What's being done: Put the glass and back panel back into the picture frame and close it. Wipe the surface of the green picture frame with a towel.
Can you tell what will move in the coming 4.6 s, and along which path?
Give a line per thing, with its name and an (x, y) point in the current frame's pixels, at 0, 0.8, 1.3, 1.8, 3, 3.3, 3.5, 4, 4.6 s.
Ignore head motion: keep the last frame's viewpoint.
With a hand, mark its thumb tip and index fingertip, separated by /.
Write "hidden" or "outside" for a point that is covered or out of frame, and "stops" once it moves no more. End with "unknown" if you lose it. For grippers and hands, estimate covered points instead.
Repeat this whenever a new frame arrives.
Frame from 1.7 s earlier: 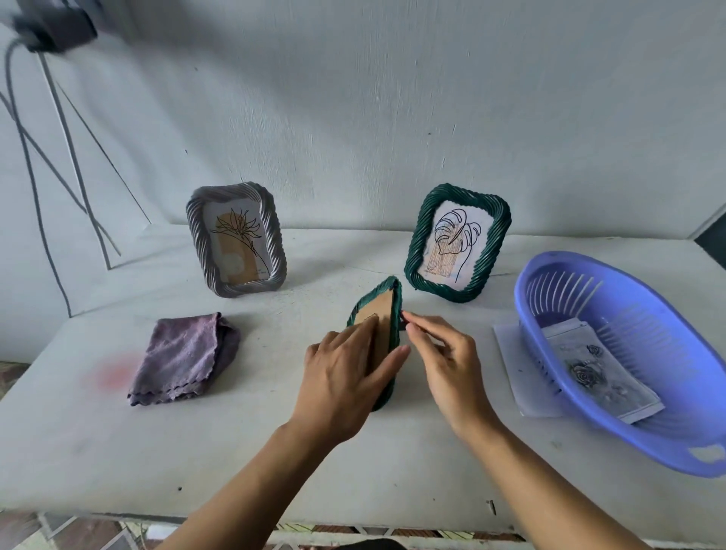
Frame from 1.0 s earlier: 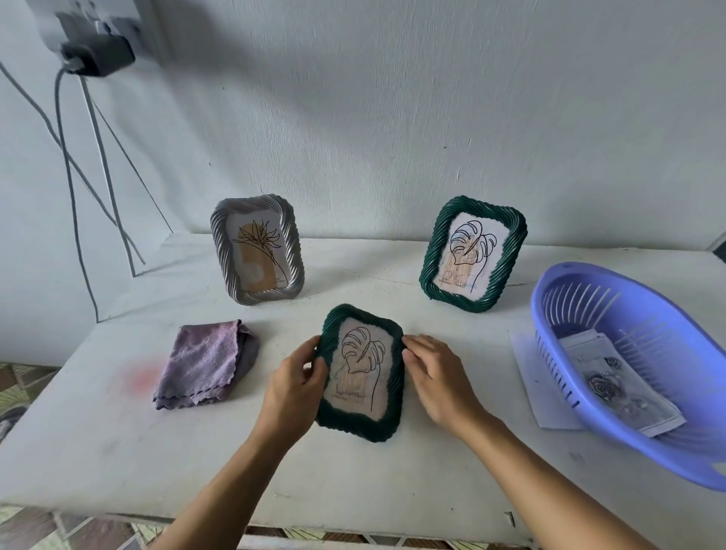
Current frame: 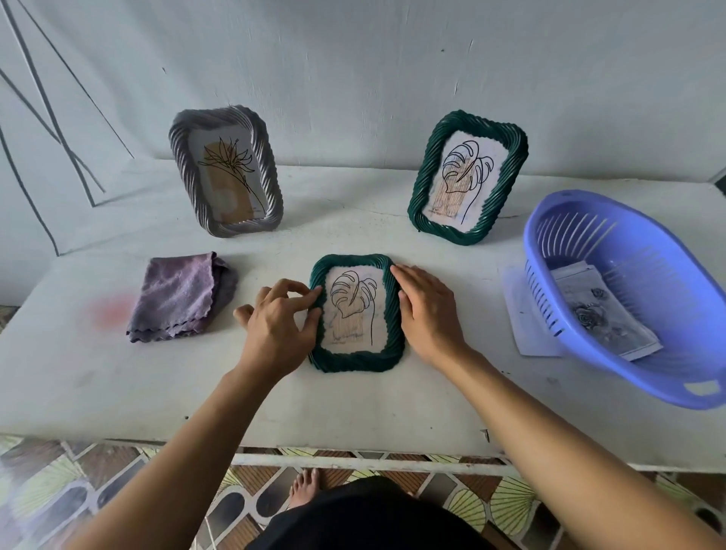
purple cloth: (180, 296) (180, 296) (180, 296) (175, 295) (141, 289) (145, 289) (145, 292) (128, 307) (126, 309)
left hand: (315, 308)/(321, 290) (272, 298)/(280, 293) (180, 264)/(195, 251) (159, 257)/(172, 254) (123, 253)/(144, 245) (158, 239)/(156, 250) (145, 253)/(143, 263) (103, 294)/(123, 312) (94, 290)/(99, 315)
right hand: (406, 294)/(397, 268) (340, 274)/(331, 268) (242, 270)/(240, 259) (226, 260)/(227, 261) (161, 286)/(176, 276) (123, 282)/(168, 287) (147, 291)/(164, 286) (111, 344)/(149, 296) (167, 306)/(164, 284)

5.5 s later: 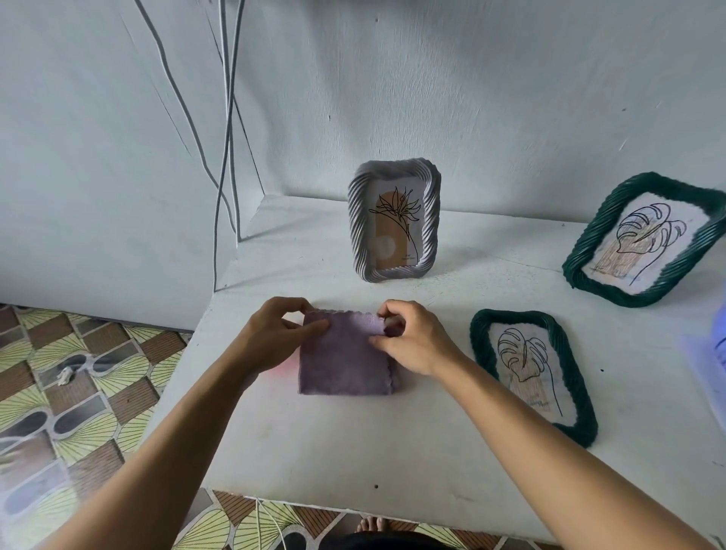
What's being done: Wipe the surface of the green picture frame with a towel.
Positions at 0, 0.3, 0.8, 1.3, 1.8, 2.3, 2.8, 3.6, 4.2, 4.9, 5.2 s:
purple cloth: (346, 353) (346, 355) (338, 378) (344, 378) (345, 358) (342, 368) (337, 387) (388, 342) (529, 353) (525, 342) (526, 346)
left hand: (327, 320)/(317, 327) (320, 326)/(316, 331) (316, 360)/(321, 358) (313, 346)/(303, 363) (313, 325)/(302, 356) (321, 357)/(300, 327) (322, 390)/(314, 358) (369, 325)/(372, 323) (494, 316)/(477, 306) (520, 402)/(498, 347) (517, 407)/(496, 347)
right hand: (373, 336)/(377, 327) (370, 341)/(378, 336) (379, 381)/(382, 377) (381, 370)/(396, 378) (378, 320)/(391, 337) (368, 348)/(375, 334) (357, 382)/(344, 351) (395, 338)/(400, 325) (532, 325)/(525, 324) (528, 363)/(523, 335) (531, 368)/(516, 340)

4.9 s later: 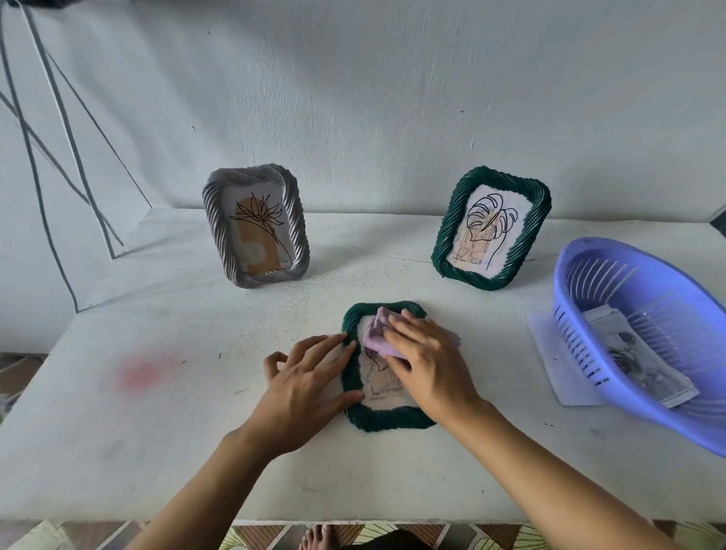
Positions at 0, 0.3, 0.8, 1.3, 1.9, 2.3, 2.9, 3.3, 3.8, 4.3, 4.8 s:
purple cloth: (388, 332) (385, 336) (380, 373) (415, 344) (403, 394) (411, 327) (410, 342) (422, 378) (377, 333) (422, 390) (388, 319)
left hand: (361, 390)/(356, 340) (361, 395)/(354, 340) (364, 403)/(351, 339) stops
right hand: (391, 352)/(385, 326) (389, 356)/(377, 331) (394, 389)/(369, 380) (438, 356)/(408, 351) (420, 394)/(392, 394) (426, 337)/(400, 330) (432, 349)/(401, 342) (445, 373)/(414, 380) (392, 341)/(366, 330) (435, 382)/(412, 398) (402, 326)/(375, 314)

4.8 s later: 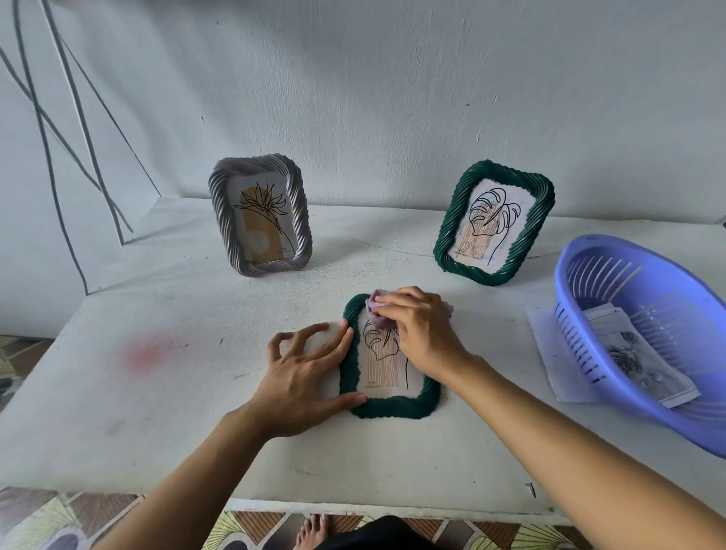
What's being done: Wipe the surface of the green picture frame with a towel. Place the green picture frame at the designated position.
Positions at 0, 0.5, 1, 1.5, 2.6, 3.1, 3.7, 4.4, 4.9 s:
green picture frame with leaf drawing: (389, 355) (389, 355) (389, 355) (389, 355) (389, 355) (389, 355) (384, 329) (377, 236) (377, 190)
purple cloth: (387, 310) (349, 313) (292, 355) (154, 323) (222, 332) (213, 339) stops
left hand: (363, 391)/(351, 323) (323, 321)/(326, 301) (272, 329)/(280, 319) (149, 291)/(132, 295) (244, 339)/(235, 311) (355, 346)/(338, 329) (350, 317)/(340, 292) (335, 236)/(331, 213) (340, 204)/(336, 173)
right hand: (401, 318)/(375, 305) (356, 293)/(347, 290) (310, 315)/(305, 321) (402, 314)/(402, 295) (409, 328)/(423, 303) (419, 328)/(430, 326) (427, 310)/(430, 294) (419, 220)/(421, 202) (415, 186)/(421, 165)

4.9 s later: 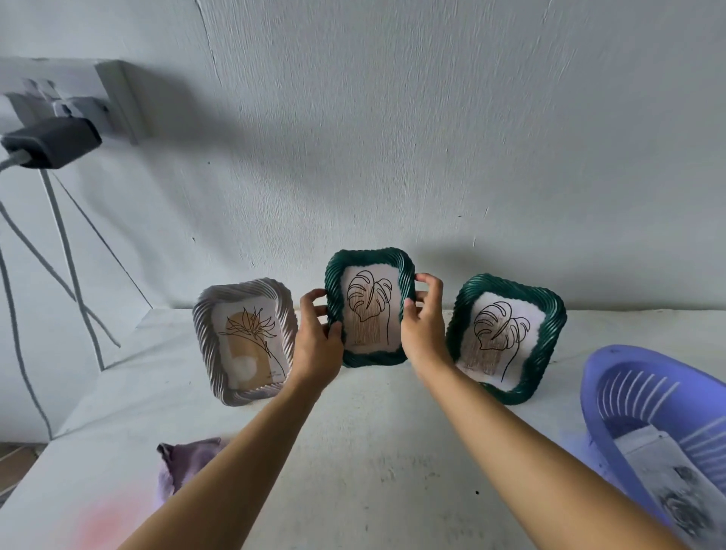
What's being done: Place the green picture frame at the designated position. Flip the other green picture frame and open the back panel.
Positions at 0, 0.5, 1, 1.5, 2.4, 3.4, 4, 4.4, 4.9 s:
green picture frame with leaf drawing: (371, 307) (370, 328) (371, 336) stops
green picture frame with leaf drawing: (505, 338) (505, 338) (505, 338) (505, 338) (503, 345) (447, 522) (472, 525) (480, 519) (422, 540)
left hand: (332, 323)/(327, 291) (327, 347)/(324, 310) (330, 354)/(327, 324) (351, 361)/(349, 335) (466, 326)/(476, 290) (373, 479)/(377, 428) (403, 499)/(403, 455) (430, 502)/(434, 478) (396, 531)/(393, 478)
right hand: (411, 299)/(416, 277) (410, 330)/(417, 299) (412, 336)/(417, 306) (450, 364)/(455, 337) (558, 330)/(556, 311) (495, 441)/(482, 423) (491, 449)/(490, 440) (478, 434)/(476, 422) (378, 446)/(387, 432)

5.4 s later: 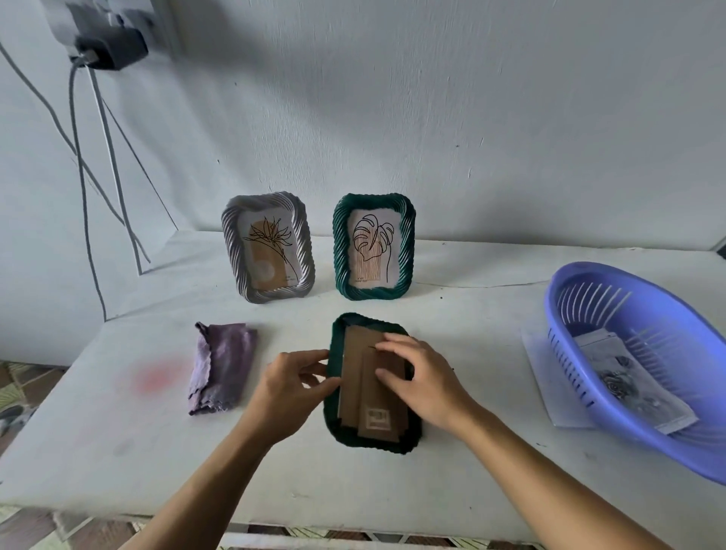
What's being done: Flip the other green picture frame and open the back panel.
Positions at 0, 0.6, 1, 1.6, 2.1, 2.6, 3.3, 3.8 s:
left hand: (338, 379)/(346, 357) (353, 363)/(345, 333) (351, 368)/(342, 340) (349, 364)/(342, 331) (349, 364)/(343, 330) (345, 359)/(343, 333) (338, 421)/(344, 375) (325, 417)/(343, 376)
right hand: (377, 369)/(375, 346) (399, 361)/(407, 336) (396, 366)/(405, 337) (395, 362)/(401, 338) (394, 362)/(399, 328) (397, 359)/(403, 328) (403, 416)/(399, 389) (405, 417)/(399, 392)

